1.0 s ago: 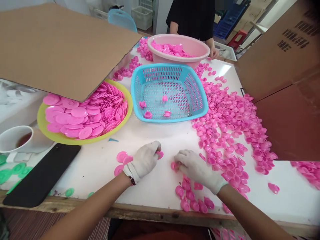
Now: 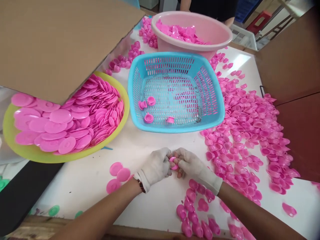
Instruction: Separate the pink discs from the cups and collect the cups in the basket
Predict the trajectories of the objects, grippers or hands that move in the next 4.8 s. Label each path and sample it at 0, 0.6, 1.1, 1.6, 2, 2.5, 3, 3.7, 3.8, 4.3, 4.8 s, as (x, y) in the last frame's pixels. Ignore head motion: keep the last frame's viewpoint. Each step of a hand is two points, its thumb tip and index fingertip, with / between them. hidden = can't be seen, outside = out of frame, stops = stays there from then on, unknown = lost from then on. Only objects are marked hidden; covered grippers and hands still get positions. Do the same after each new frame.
pink plastic cup: (174, 166) (173, 164) (163, 96) stops
pink plastic disc: (173, 161) (172, 168) hidden hidden hidden hidden hidden hidden hidden hidden hidden
pink plastic cup: hidden hidden (187, 182) (177, 165) (176, 167) (176, 166) (177, 141) (179, 108) stops
pink plastic disc: (116, 169) (116, 169) (136, 167) (175, 160) (175, 161) (174, 163) hidden hidden hidden hidden hidden
pink plastic cup: hidden hidden hidden (186, 195) (186, 195) (186, 195) (185, 194) (180, 174) (178, 176) (179, 172) hidden
pink plastic disc: hidden hidden hidden hidden hidden hidden (139, 181) (180, 170) (179, 171) (179, 170) (180, 121)
left hand: (172, 166)/(171, 165) (159, 166)/(161, 161) (135, 171)/(133, 174) (177, 166)/(174, 163) (175, 166)/(173, 163) (171, 165)/(172, 159) (136, 184)/(139, 182) (181, 173)/(178, 171) (181, 172)/(178, 171) (178, 178)/(178, 171) (127, 173)/(130, 168)
right hand: (172, 160)/(174, 161) (176, 164)/(177, 161) (196, 180)/(193, 181) (178, 164)/(178, 162) (173, 161)/(174, 160) (174, 165)/(175, 163) (193, 197)/(191, 197) (179, 172)/(180, 170) (177, 173)/(178, 170) (177, 170)/(178, 168) (211, 162)/(208, 151)

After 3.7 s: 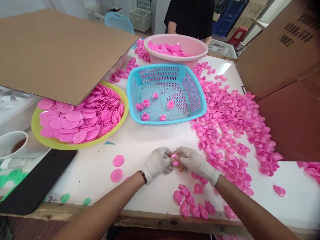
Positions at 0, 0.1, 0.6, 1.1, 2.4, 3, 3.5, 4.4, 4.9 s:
pink plastic disc: (174, 157) (174, 158) (173, 157) (171, 114) (151, 108) stops
pink plastic cup: hidden hidden hidden hidden (172, 151) (172, 151) (174, 134) (179, 98) (179, 98)
pink plastic disc: (118, 161) (118, 161) (118, 161) hidden (172, 151) (171, 152) hidden hidden hidden
pink plastic cup: hidden hidden hidden hidden hidden hidden hidden (177, 160) (176, 167)
pink plastic disc: hidden hidden hidden hidden hidden hidden (118, 175) (175, 161) (174, 160)
left hand: (176, 159)/(173, 158) (175, 159)/(173, 158) (173, 163)/(173, 158) (128, 159)/(131, 156) (175, 148)/(170, 150) (174, 153)/(172, 150) (114, 176)/(120, 175) (174, 160)/(175, 158) (174, 161)/(172, 161)
right hand: (174, 158)/(175, 157) (172, 159)/(173, 158) (172, 157)/(173, 157) (195, 141)/(194, 134) (171, 151)/(171, 149) (171, 148)/(172, 150) (192, 174)/(188, 172) (179, 162)/(177, 159) (172, 158)/(172, 159)

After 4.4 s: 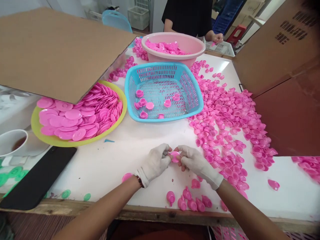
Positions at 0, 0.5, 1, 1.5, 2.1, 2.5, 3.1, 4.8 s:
pink plastic cup: (175, 157) (174, 163) (173, 162) (168, 139) (162, 113) (162, 113) (162, 113) hidden
pink plastic cup: (170, 197) (170, 197) (170, 197) (170, 197) (175, 152) (169, 160) (169, 159) (164, 104)
pink plastic disc: (127, 178) (127, 178) (127, 178) (128, 181) (168, 155) (168, 154) (168, 155) hidden
left hand: (172, 156)/(173, 154) (172, 157)/(170, 157) (173, 162)/(173, 157) (126, 179)/(127, 179) (168, 151)/(168, 151) (170, 155)/(167, 155) (167, 156)/(166, 154) (108, 103)/(109, 98)
right hand: (177, 158)/(175, 155) (170, 154)/(171, 155) (171, 158)/(171, 156) (180, 188)/(173, 186) (176, 152)/(177, 156) (170, 157)/(167, 153) (167, 150)/(169, 152) unknown

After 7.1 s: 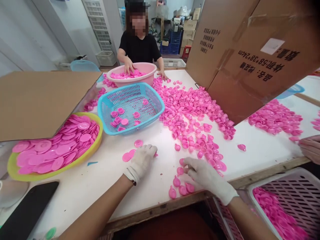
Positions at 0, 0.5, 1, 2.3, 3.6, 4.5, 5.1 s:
pink plastic cup: (182, 162) (173, 161) (169, 171) hidden hidden hidden hidden
pink plastic disc: (155, 155) (169, 168) (168, 167) hidden hidden hidden hidden
pink plastic disc: hidden hidden hidden hidden (151, 164) (137, 127) hidden
pink plastic cup: hidden hidden hidden hidden (165, 194) (165, 194) (155, 169)
left hand: (153, 155)/(154, 156) (168, 163)/(166, 165) (170, 167)/(167, 166) (177, 182)/(173, 177) (152, 161)/(150, 166) (142, 168)/(140, 167) (155, 168)/(155, 170)
right hand: (187, 168)/(184, 169) (172, 163)/(174, 165) (168, 168)/(169, 166) (174, 145)/(174, 146) (150, 165)/(153, 164) (148, 137)/(149, 134) (154, 145)/(150, 145)

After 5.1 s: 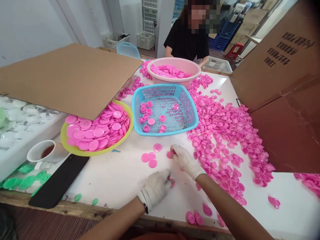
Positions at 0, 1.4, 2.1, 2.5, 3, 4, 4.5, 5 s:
pink plastic cup: (171, 183) (165, 170) hidden hidden hidden hidden hidden hidden
pink plastic disc: (170, 155) (164, 166) hidden hidden hidden hidden hidden hidden
pink plastic cup: hidden hidden hidden (157, 172) (161, 173) (168, 169) (169, 164) (170, 169)
pink plastic disc: hidden hidden hidden hidden (156, 149) (168, 164) (174, 160) (170, 164)
left hand: (172, 182)/(171, 183) (167, 170)/(164, 166) (176, 186)/(180, 173) (158, 171)/(159, 167) (162, 172)/(162, 169) (168, 166)/(165, 167) (167, 159)/(165, 166) (171, 163)/(166, 165)
right hand: (175, 156)/(172, 156) (166, 167)/(165, 167) (163, 151)/(158, 150) (171, 149)/(166, 150) (160, 150)/(155, 148) (168, 165)/(169, 168) (176, 160)/(177, 166) (171, 164)/(170, 166)

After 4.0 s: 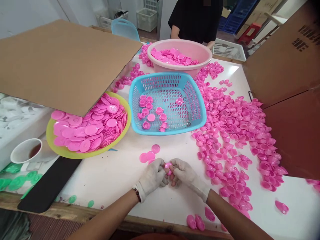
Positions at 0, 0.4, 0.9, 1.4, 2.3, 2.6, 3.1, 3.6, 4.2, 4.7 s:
pink plastic disc: (169, 165) (175, 161) (171, 166) (170, 165) hidden hidden hidden hidden hidden hidden
pink plastic cup: (191, 221) (191, 221) (191, 221) (191, 221) (169, 180) (164, 174) (166, 178) (167, 176) (188, 104) (170, 117)
pink plastic disc: (155, 149) (155, 149) (155, 149) (155, 149) (156, 150) (169, 158) (165, 172) (165, 172) hidden hidden
left hand: (169, 168)/(165, 169) (168, 162)/(166, 169) (172, 165)/(167, 167) (171, 170)/(169, 166) (170, 182)/(169, 182) (161, 170)/(162, 174) (168, 172)/(163, 173) (168, 175)/(165, 172) (188, 208)/(188, 209) unknown
right hand: (168, 168)/(170, 170) (178, 162)/(178, 168) (172, 166)/(171, 167) (170, 164)/(171, 164) (159, 154)/(153, 150) (172, 157)/(169, 156) (165, 173)/(166, 170) (166, 171)/(166, 170) (189, 146)/(186, 137) (156, 158)/(150, 157)

